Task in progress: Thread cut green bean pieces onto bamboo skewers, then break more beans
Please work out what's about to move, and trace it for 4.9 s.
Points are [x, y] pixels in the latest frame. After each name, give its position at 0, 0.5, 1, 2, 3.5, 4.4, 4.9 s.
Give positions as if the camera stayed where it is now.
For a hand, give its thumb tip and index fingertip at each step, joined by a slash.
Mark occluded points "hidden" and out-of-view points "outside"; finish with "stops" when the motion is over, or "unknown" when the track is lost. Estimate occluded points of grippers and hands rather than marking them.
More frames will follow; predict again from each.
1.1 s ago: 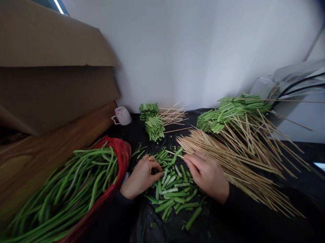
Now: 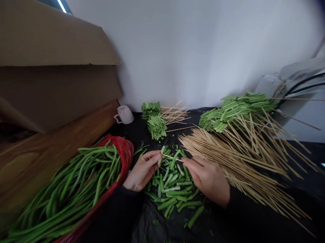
bamboo skewer: [175, 159] [175, 160] [175, 158] [176, 161] [180, 153] [176, 158] [176, 159]
cut green bean piece: [174, 159] [174, 161] [172, 158] [172, 161] [178, 151] [173, 158] [173, 159]
cut green bean piece: [161, 155] [162, 157] [160, 153] [163, 156] [175, 151] [171, 157] [171, 157]
left hand: [163, 156]/[162, 152] [164, 157]/[163, 154] [163, 155]/[162, 153] [164, 157]/[164, 156] [165, 159]/[166, 159] [161, 154]/[161, 150] [162, 155]/[162, 151]
right hand: [189, 165]/[181, 160] [190, 166]/[180, 162] [188, 165]/[181, 161] [189, 168]/[183, 170] [192, 159]/[186, 158] [189, 164]/[182, 163] [189, 165]/[184, 165]

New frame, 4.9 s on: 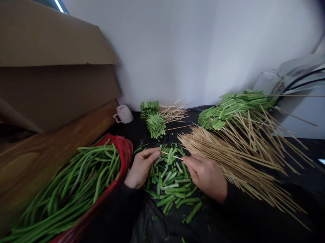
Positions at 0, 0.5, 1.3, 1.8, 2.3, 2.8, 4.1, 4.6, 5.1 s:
bamboo skewer: [175, 157] [174, 156] [174, 159] [181, 147] [180, 150] [178, 150] [174, 157] stops
cut green bean piece: [172, 157] [172, 156] [172, 158] [179, 146] [177, 149] [176, 149] [172, 157] stops
cut green bean piece: [170, 155] [170, 155] [170, 158] [176, 144] [175, 148] [173, 149] [170, 156] stops
cut green bean piece: [160, 152] [162, 151] [168, 158] [174, 144] [172, 147] [171, 148] [167, 155] stops
cut green bean piece: hidden hidden hidden hidden hidden [163, 155] [163, 149] [160, 148] [163, 150]
left hand: [161, 153]/[161, 149] [162, 153]/[161, 151] [167, 157]/[166, 157] [172, 161]/[174, 162] [173, 165]/[174, 164] [164, 156]/[162, 155] [163, 154]/[165, 152] [162, 151]/[161, 151] [163, 154]/[163, 155]
right hand: [188, 162]/[182, 163] [188, 163]/[182, 165] [187, 165]/[182, 169] [192, 154]/[186, 154] [190, 155]/[185, 156] [190, 156]/[184, 158] [188, 163]/[183, 168] [187, 162]/[183, 165] [188, 164]/[184, 169]

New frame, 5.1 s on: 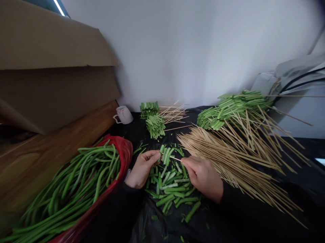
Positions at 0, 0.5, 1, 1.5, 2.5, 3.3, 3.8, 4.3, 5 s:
bamboo skewer: [173, 157] [171, 159] [171, 159] [169, 163] [171, 159] [170, 157] [169, 158] [174, 151] [174, 152]
cut green bean piece: [169, 156] [166, 153] [172, 162] [174, 163] [175, 161] [174, 159] [174, 159] [178, 153] [178, 154]
cut green bean piece: [167, 155] [163, 152] [163, 153] [166, 155] [172, 160] [172, 158] [171, 159] [176, 152] [176, 153]
cut green bean piece: [165, 155] [161, 151] [160, 154] [158, 158] [163, 153] [167, 155] [166, 156] [171, 149] [171, 150]
cut green bean piece: [161, 151] [157, 151] [157, 150] [154, 156] [158, 150] [158, 148] [164, 154] [169, 148] [169, 149]
left hand: [162, 154]/[162, 155] [167, 157]/[165, 158] [165, 155]/[164, 154] [170, 161]/[168, 161] [164, 153]/[163, 158] [159, 150]/[160, 151] [166, 156]/[166, 160] [162, 158]/[160, 159] [158, 151]/[157, 149]
right hand: [187, 164]/[183, 169] [184, 165]/[179, 167] [184, 166]/[177, 166] [183, 168]/[178, 172] [184, 166]/[180, 171] [184, 165]/[178, 167] [183, 165]/[177, 169] [188, 157]/[182, 159] [187, 159]/[182, 160]

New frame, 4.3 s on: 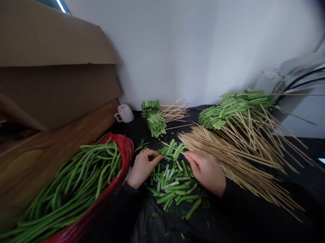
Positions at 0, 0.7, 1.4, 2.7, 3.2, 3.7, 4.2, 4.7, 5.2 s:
bamboo skewer: [175, 149] [175, 150] [172, 155] [172, 157] [172, 157] [173, 152] [173, 153] [172, 156] [172, 156]
cut green bean piece: [179, 152] [179, 153] [176, 157] [176, 159] [176, 159] [178, 154] [178, 155] [176, 158] [176, 158]
cut green bean piece: [177, 151] [177, 151] [174, 156] [174, 158] [174, 157] [175, 153] [175, 154] [173, 157] [173, 157]
cut green bean piece: [172, 148] [172, 149] [169, 154] [169, 155] [169, 154] [171, 151] [171, 151] [169, 155] [169, 155]
cut green bean piece: [170, 146] [170, 147] [167, 153] [167, 154] [166, 153] [168, 150] [168, 151] [167, 153] [167, 154]
pale cut green bean piece: hidden [158, 147] [156, 149] [160, 149] [163, 152] [166, 149] [166, 149] [164, 153] [164, 153]
cut green bean piece: hidden hidden hidden hidden hidden [156, 163] [156, 153] stops
left hand: [163, 156]/[161, 157] [159, 150]/[158, 148] [157, 148]/[158, 146] [161, 151]/[161, 151] [163, 152]/[163, 153] [159, 159]/[150, 161] [159, 150]/[158, 153] [158, 150]/[160, 147] [158, 150]/[159, 148]
right hand: [189, 156]/[183, 157] [188, 157]/[183, 158] [187, 162]/[182, 165] [187, 164]/[181, 167] [186, 163]/[181, 166] [188, 160]/[182, 162] [187, 160]/[182, 163] [186, 162]/[182, 166] [186, 163]/[183, 168]

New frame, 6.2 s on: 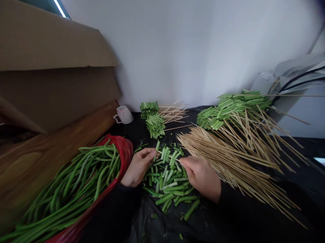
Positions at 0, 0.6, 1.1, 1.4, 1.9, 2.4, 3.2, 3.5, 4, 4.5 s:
bamboo skewer: [171, 157] [170, 158] [176, 146] [176, 147] [174, 149] [172, 152] [170, 155] stops
cut green bean piece: [175, 159] [175, 160] [180, 150] [180, 150] [179, 152] [177, 155] [175, 157] stops
cut green bean piece: [172, 158] [172, 158] [177, 149] [177, 149] [176, 151] [174, 154] [173, 156] stops
cut green bean piece: [168, 156] [168, 156] [174, 145] [174, 145] [172, 147] [170, 151] [168, 154] [168, 154] [168, 154] [167, 156]
cut green bean piece: [166, 155] [166, 156] [171, 144] [171, 145] [170, 147] [167, 150] [166, 153] stops
pale cut green bean piece: [163, 154] [163, 155] [169, 143] [169, 143] [168, 145] [164, 149] [163, 152] [163, 152] [164, 152] [163, 154]
cut green bean piece: [157, 149] [160, 154] [167, 142] [167, 143] [165, 144] [162, 148] [161, 151] stops
short cut green bean piece: hidden hidden hidden hidden [157, 157] [152, 145] [155, 148] [156, 148] [157, 147] [158, 152]
left hand: [158, 152]/[158, 153] [162, 156]/[161, 156] [158, 150]/[160, 150] [168, 162]/[171, 156] [160, 158]/[160, 156] [153, 147]/[153, 147] [157, 150]/[158, 146] [156, 150]/[158, 147] [158, 150]/[157, 149] [159, 153]/[159, 153]
right hand: [185, 164]/[181, 168] [185, 165]/[182, 170] [189, 155]/[183, 157] [188, 155]/[183, 157] [187, 156]/[183, 158] [185, 159]/[181, 162] [184, 162]/[180, 166] [185, 162]/[181, 166] stops

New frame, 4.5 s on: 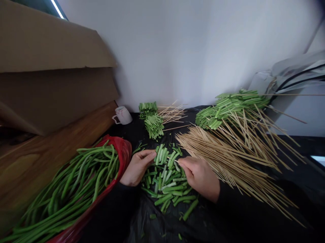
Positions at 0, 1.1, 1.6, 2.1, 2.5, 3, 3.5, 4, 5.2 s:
bamboo skewer: [169, 157] [172, 150] [172, 149] [173, 148] [173, 149] [170, 155] stops
cut green bean piece: [173, 159] [177, 153] [177, 152] [178, 152] [177, 152] [175, 157] stops
cut green bean piece: [171, 158] [174, 152] [174, 151] [175, 150] [175, 150] [172, 156] stops
cut green bean piece: [166, 157] [170, 148] [170, 147] [171, 147] [171, 148] [168, 154] stops
cut green bean piece: [164, 155] [168, 147] [168, 146] [168, 145] [168, 146] [165, 152] stops
pale cut green bean piece: [161, 155] [166, 145] [166, 145] [166, 144] [166, 146] [163, 151] stops
cut green bean piece: [159, 153] [164, 145] [164, 144] [165, 143] [164, 145] [161, 151] stops
short cut green bean piece: [157, 152] [161, 144] [162, 143] [162, 143] [161, 144] [158, 150] stops
left hand: [158, 154]/[158, 153] [161, 158]/[163, 155] [162, 159]/[160, 157] [162, 156]/[162, 155] [151, 150]/[152, 147] [151, 149]/[152, 147] [153, 150]/[153, 147] [153, 150]/[152, 146] [155, 152]/[153, 149]
right hand: [183, 164]/[178, 169] [186, 157]/[181, 159] [186, 155]/[182, 158] [186, 155]/[181, 157] [186, 156]/[181, 159] [183, 161]/[179, 164] [184, 161]/[179, 164] [184, 161]/[178, 166] [184, 163]/[179, 167]

